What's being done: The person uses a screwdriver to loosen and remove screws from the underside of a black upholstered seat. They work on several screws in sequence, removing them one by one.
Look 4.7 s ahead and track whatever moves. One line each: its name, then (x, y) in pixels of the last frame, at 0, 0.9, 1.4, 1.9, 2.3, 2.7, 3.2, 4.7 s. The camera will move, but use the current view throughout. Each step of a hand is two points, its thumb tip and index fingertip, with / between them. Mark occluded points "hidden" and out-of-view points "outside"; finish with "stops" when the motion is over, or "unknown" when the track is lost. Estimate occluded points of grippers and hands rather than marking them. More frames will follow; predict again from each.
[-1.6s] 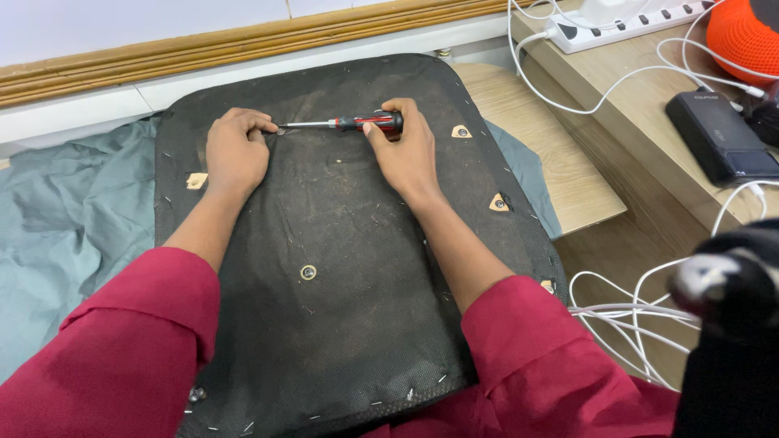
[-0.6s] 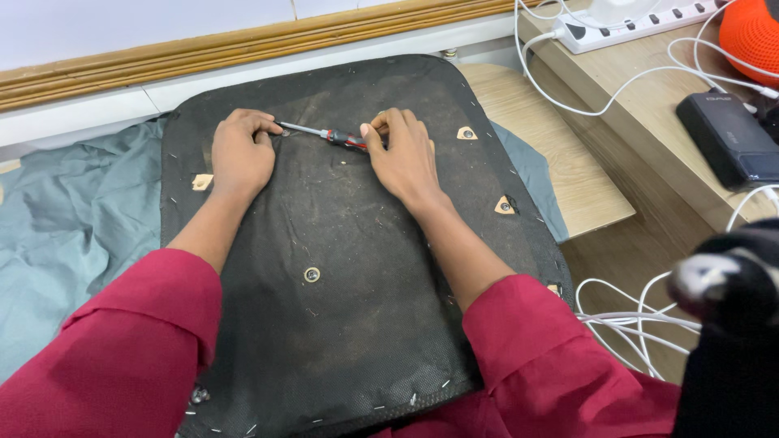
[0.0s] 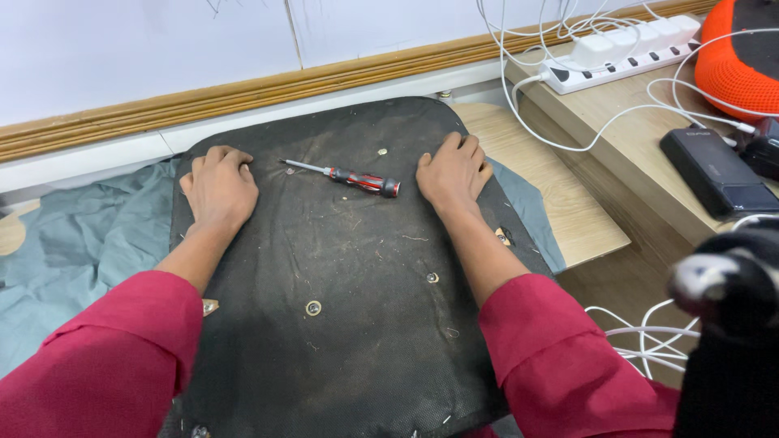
red and black screwdriver: (344, 176) (344, 176) (344, 176) (330, 162) (356, 136) (351, 118) (298, 97) (263, 80)
black upholstered seat: (352, 265) (332, 276) (314, 280) (304, 279) (299, 281) (288, 285) stops
left hand: (245, 171)/(249, 164) (184, 181)/(140, 172) (213, 189)/(198, 174) (262, 175)/(244, 154) (289, 171)/(271, 144) (296, 175)/(293, 158) (299, 171)/(299, 165) (301, 172)/(296, 165)
right hand: (426, 157)/(452, 142) (404, 145)/(431, 140) (367, 146)/(382, 142) (318, 197)/(321, 171) (379, 132)/(394, 116) (389, 107)/(410, 87) (328, 88)/(342, 49) (283, 80)/(291, 32)

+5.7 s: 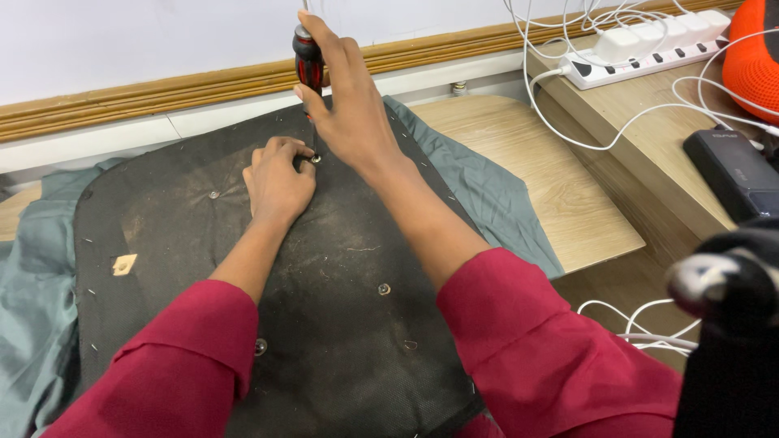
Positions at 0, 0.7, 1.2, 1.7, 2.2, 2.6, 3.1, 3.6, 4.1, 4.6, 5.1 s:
red and black screwdriver: (310, 78) (311, 83) (306, 84) (310, 84) (305, 87) (299, 86) (317, 82) (320, 84) (300, 88) (298, 84) (289, 83)
right hand: (298, 89)/(302, 11) (305, 94)/(310, 21) (302, 103)/(302, 23) (304, 98)/(305, 16) (300, 106)/(295, 23) (297, 101)/(291, 19) (306, 95)/(313, 9) (321, 101)/(324, 17) (293, 102)/(291, 26) (294, 96)/(292, 17) (293, 94)/(278, 5)

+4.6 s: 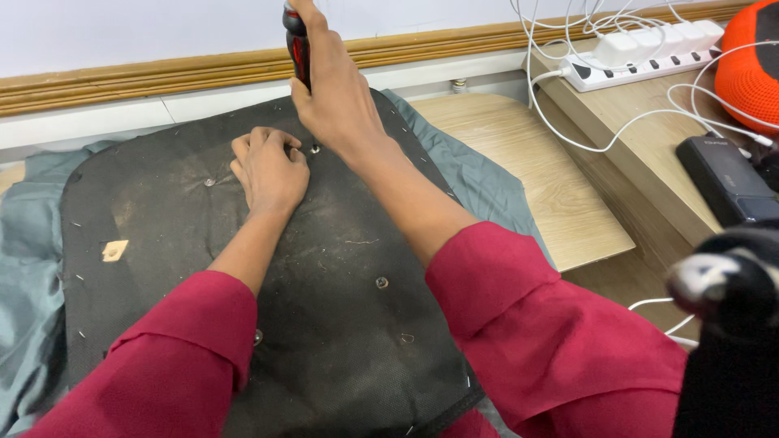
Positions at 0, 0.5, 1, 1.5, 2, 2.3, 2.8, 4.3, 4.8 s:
red and black screwdriver: (302, 71) (292, 69) (305, 70) (321, 75) (310, 74) (308, 75) (321, 75) (311, 73) (308, 76)
left hand: (296, 154)/(297, 147) (295, 154)/(296, 148) (295, 154)/(297, 149) (296, 156)/(298, 151) (297, 155)/(299, 151) (297, 157)/(298, 151) (297, 155)/(298, 150) (299, 157)/(293, 145) (305, 154)/(283, 130)
right hand: (296, 83)/(298, 0) (296, 81)/outside (296, 85)/(305, 4) (312, 85)/(325, 9) (301, 82)/(307, 6) (302, 82)/(305, 9) (310, 85)/(328, 18) (301, 85)/(313, 4) (297, 87)/(308, 7)

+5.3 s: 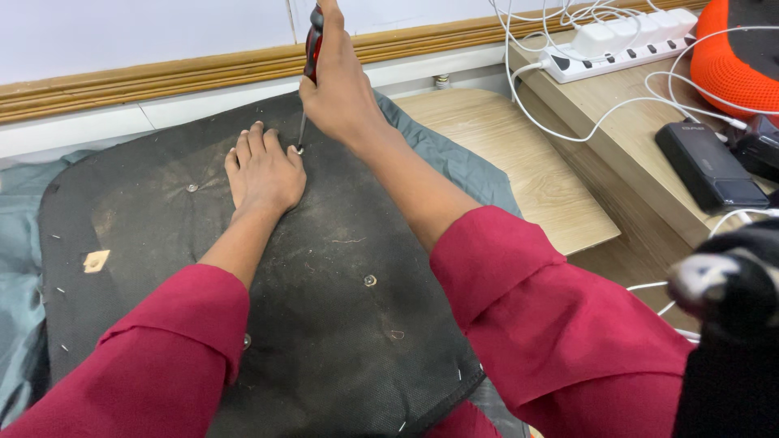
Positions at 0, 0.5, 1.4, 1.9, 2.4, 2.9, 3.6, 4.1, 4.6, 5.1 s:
red and black screwdriver: (310, 71) (298, 67) (297, 67) (299, 68) (291, 70) (289, 70) (288, 68) (283, 71) (285, 71) (293, 72)
right hand: (302, 77)/outside (291, 71)/outside (288, 78)/outside (290, 72)/outside (286, 82)/(291, 4) (290, 76)/outside (286, 75)/outside (277, 82)/(272, 5) (291, 81)/outside (290, 89)/(290, 5)

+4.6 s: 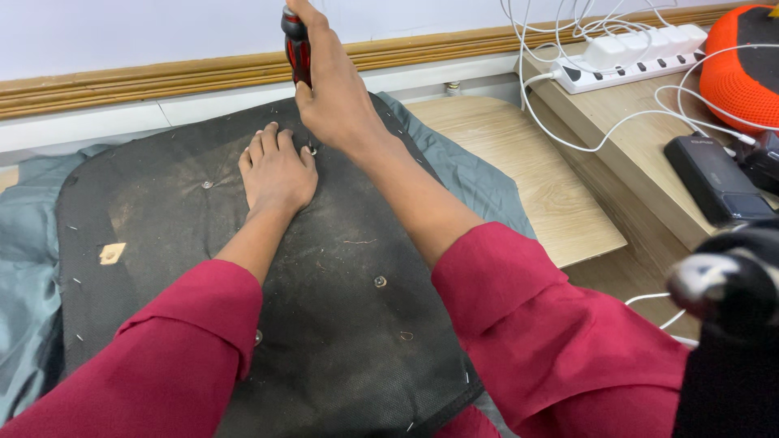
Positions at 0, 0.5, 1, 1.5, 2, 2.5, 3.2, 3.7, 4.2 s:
right hand: (306, 83)/outside (304, 91)/(308, 8) (306, 85)/(315, 5) (304, 85)/(304, 7) (302, 86)/(309, 9) (309, 86)/(319, 4) (309, 88)/(313, 2) (303, 89)/(311, 5) (306, 80)/(317, 6)

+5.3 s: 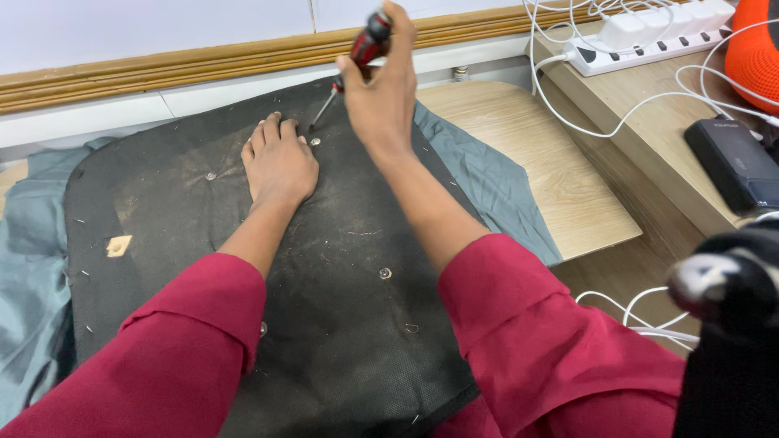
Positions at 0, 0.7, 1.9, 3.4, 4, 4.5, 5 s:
red and black screwdriver: (354, 63) (361, 116) (357, 122) (353, 148) stops
black upholstered seat: (299, 268) (299, 268) (299, 268) (293, 265) (275, 269) (271, 274) (284, 264)
small metal screw: (315, 141) (320, 139) (321, 136) (315, 149) (300, 152) (289, 158) (289, 158)
left hand: (301, 141)/(290, 121) (314, 144)/(309, 134) (328, 131)/(300, 130) (315, 143)/(309, 142) (303, 145)/(296, 143) (255, 127)/(239, 119) (215, 133)/(173, 130)
right hand: (342, 63)/(390, 3) (372, 118)/(404, 104) (362, 133)/(382, 121) (423, 147)/(431, 133) (408, 141)/(412, 135) (425, 166)/(441, 188) (411, 140)/(433, 147)

